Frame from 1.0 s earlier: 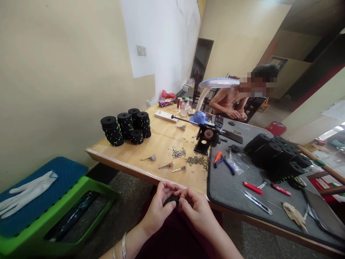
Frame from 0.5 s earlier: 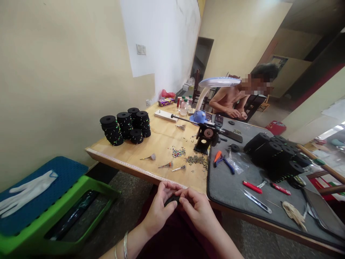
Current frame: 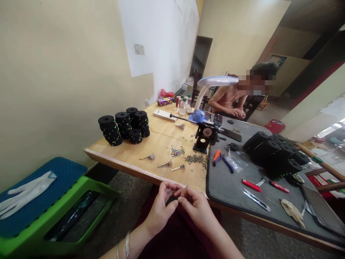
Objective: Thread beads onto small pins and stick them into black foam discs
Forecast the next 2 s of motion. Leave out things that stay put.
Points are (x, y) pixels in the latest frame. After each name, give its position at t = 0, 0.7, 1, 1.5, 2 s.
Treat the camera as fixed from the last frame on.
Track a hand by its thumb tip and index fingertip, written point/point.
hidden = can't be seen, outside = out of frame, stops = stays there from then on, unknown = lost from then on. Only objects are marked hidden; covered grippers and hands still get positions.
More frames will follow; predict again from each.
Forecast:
left hand: (179, 200)/(176, 190) (178, 200)/(175, 188) (176, 199)/(175, 187) (176, 191)/(176, 190) (178, 195)/(174, 189)
right hand: (180, 198)/(181, 203) (181, 191)/(181, 196) (181, 193)/(181, 199) (181, 195)/(181, 203) (180, 197)/(180, 206)

